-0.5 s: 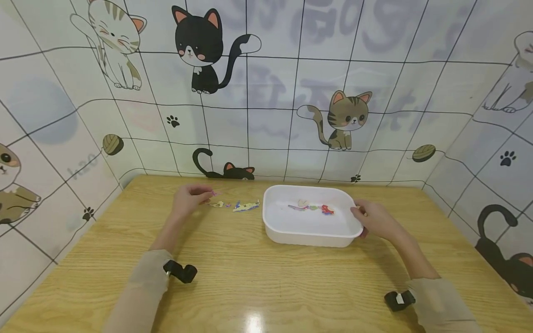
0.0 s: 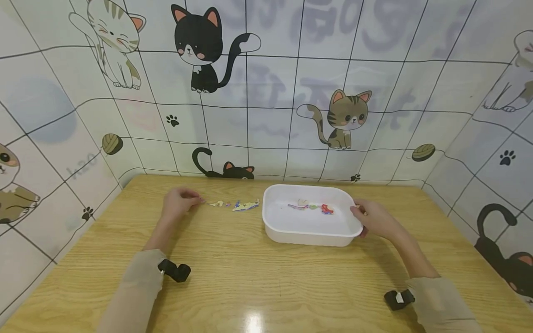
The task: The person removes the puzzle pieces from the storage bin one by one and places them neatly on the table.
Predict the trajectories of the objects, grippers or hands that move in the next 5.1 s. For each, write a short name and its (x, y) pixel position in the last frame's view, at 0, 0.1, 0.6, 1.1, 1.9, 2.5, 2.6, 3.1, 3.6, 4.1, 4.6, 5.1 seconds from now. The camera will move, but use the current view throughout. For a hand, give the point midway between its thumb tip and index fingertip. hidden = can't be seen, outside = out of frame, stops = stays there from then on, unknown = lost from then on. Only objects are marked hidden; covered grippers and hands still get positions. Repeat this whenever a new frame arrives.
left hand: (204, 199) (202, 199) (200, 201) (203, 196) (243, 192) (276, 196) (281, 197) (299, 200) (305, 201) (300, 206) (300, 212) (303, 217)

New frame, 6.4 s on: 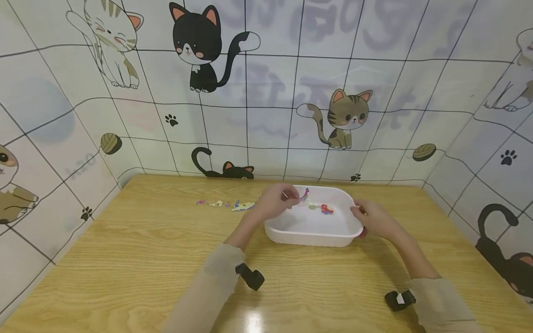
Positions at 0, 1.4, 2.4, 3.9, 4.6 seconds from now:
long purple forked puzzle piece: (303, 196) (237, 186) (193, 199) hidden (193, 202)
left hand: (302, 202) (235, 193) (188, 204) (206, 193) (250, 194)

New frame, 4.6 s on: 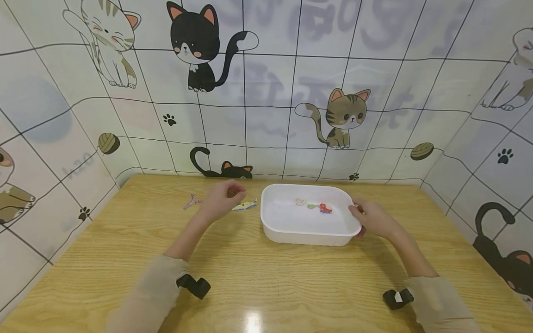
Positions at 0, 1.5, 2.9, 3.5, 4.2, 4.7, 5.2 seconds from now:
left hand: (249, 194) (298, 198) (300, 210) (303, 210) (306, 205) (310, 202) (307, 196)

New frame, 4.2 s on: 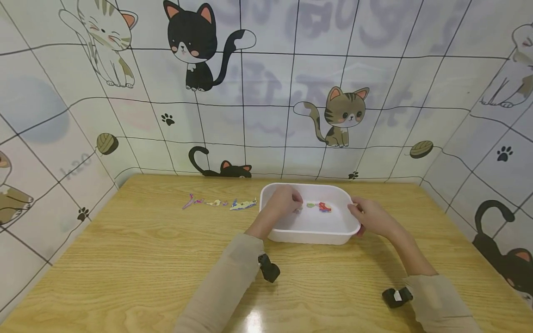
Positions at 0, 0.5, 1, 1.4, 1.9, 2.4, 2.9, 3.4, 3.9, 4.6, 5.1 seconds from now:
cream and purple puzzle piece: (298, 208) (301, 207) (300, 200) (291, 197) (272, 196) (251, 202) (246, 215) (245, 220) stops
left hand: (305, 204) (309, 201) (306, 195) (296, 192) (276, 191) (258, 196) (249, 210) (248, 215) (246, 212) (260, 191) (289, 194)

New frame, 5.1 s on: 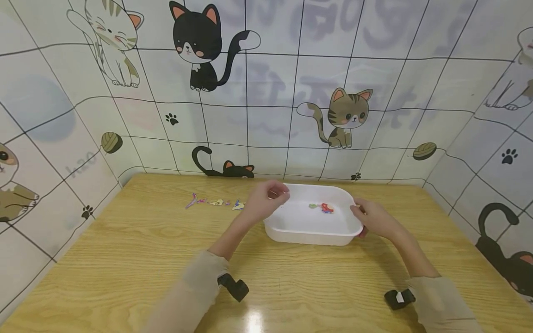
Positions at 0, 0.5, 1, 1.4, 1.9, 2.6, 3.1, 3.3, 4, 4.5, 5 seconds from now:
small green puzzle piece: (312, 205) (312, 205) (312, 205) (312, 205) (312, 205) (313, 209) (314, 210) (318, 209) (317, 206) (305, 201) (281, 198)
left hand: (291, 195) (311, 201) (316, 199) (318, 203) (316, 206) (316, 212) (317, 212) (320, 209) (319, 206) (306, 202) (283, 199)

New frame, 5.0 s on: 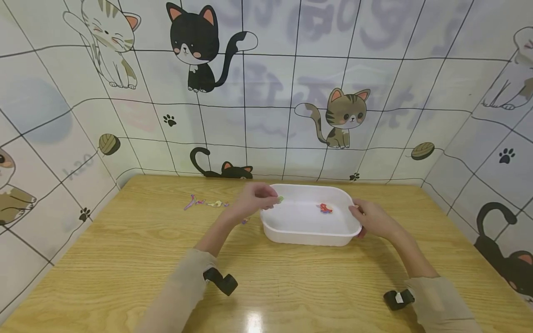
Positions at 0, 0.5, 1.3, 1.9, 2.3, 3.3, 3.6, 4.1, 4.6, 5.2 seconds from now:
small green puzzle piece: (279, 199) (253, 200) (236, 214) (235, 218) stops
left hand: (281, 199) (255, 201) (237, 213) (235, 217) (236, 217) (262, 201) (278, 202) (299, 205) (315, 203) (330, 203)

